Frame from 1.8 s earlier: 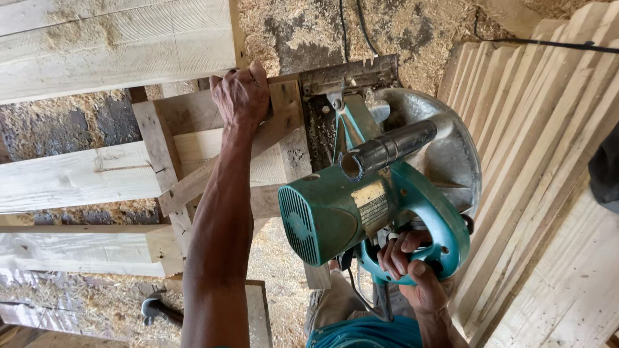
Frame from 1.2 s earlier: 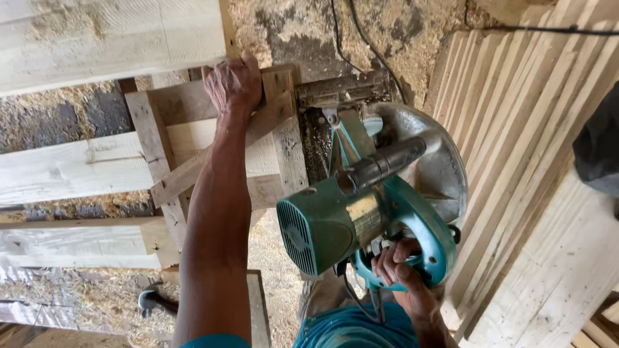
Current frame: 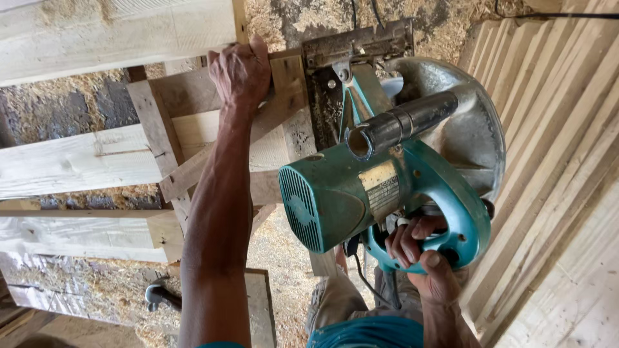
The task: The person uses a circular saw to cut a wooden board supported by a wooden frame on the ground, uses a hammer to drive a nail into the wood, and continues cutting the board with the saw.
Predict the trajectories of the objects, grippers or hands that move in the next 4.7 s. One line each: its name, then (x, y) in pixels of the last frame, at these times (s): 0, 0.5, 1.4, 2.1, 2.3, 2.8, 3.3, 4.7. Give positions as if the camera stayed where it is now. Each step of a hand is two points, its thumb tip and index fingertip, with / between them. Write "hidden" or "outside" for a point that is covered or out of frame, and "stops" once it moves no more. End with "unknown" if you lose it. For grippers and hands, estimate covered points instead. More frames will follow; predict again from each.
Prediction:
teal circular saw: (399, 166) (398, 162) (390, 88) (421, 46) (414, 81) (390, 106) (405, 121) (296, 262)
wooden guide frame with diagonal brace: (232, 140) (232, 144) (235, 164) (233, 166) (240, 148) (243, 124) (247, 107) (211, 203)
claw hammer: (165, 297) (165, 297) (165, 297) (165, 297) (165, 297) (165, 297) hidden outside
left hand: (251, 39)/(253, 70) (253, 38)/(257, 71) (259, 57)/(264, 90) (267, 76)/(271, 110) (274, 76)/(275, 108) (267, 78)/(273, 105) (258, 65)/(268, 93) outside
right hand: (433, 256)/(417, 236) (438, 252)/(417, 228) (471, 144)/(438, 138) (429, 47)/(433, 55) (406, 97)/(409, 100) (403, 149)/(392, 137) (411, 163)/(403, 148) (404, 200)/(403, 181)

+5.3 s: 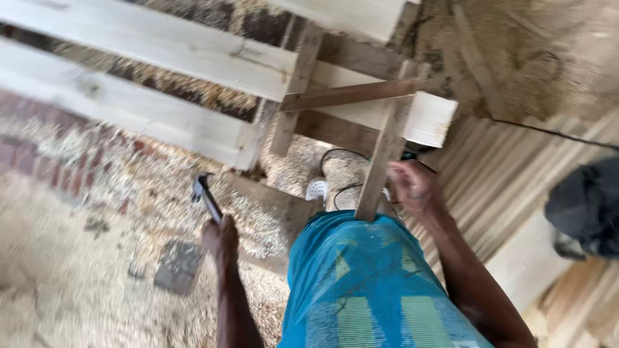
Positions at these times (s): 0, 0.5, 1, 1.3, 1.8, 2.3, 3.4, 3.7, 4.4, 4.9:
wooden guide frame with diagonal brace: (348, 97) (348, 97) (348, 97) (348, 97) (348, 97) (348, 97) (377, 61) (308, 6) (111, 169) (102, 205)
claw hammer: (210, 203) (381, 161) (409, 94) (416, 104) (405, 113) (410, 112) (485, 126) (466, 122) (384, 129) (178, 109)
left hand: (232, 219)/(227, 225) (375, 167)/(385, 176) (410, 112)/(399, 89) (413, 112)/(411, 81) (406, 111)/(409, 88) (404, 117)/(396, 89) (387, 163)/(379, 169) (270, 117)/(264, 106) (153, 256)/(166, 269) (199, 232)/(222, 249)
right hand: (392, 171)/(390, 162) (372, 160)/(384, 142) (419, 73)/(413, 87) (491, 74)/(442, 87) outside/(437, 56) (413, 119)/(420, 113) (483, 154)/(495, 145) (465, 144)/(471, 144) (384, 157)/(395, 153) (203, 139)/(207, 122)

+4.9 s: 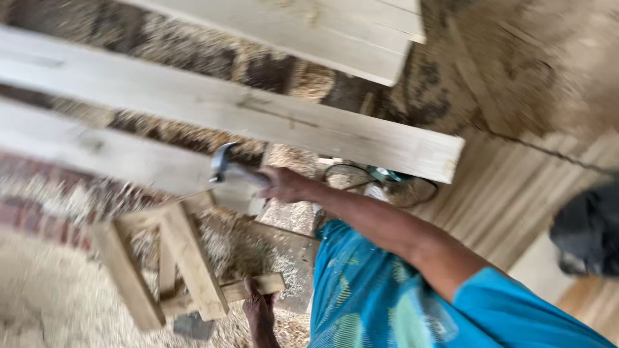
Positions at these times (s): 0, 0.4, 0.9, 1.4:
wooden guide frame with diagonal brace: (174, 261) (205, 230) stops
claw hammer: (242, 172) (261, 156) stops
long pale wooden board: (227, 106) (227, 106) (293, 101) (281, 105)
left hand: (250, 277)/(271, 294) (298, 258)/(289, 274) (359, 210)/(342, 197) (372, 158)/(384, 138)
right hand: (263, 197)/(264, 179) (422, 167)/(419, 164) (456, 155)/(444, 166) (447, 168)/(437, 180)

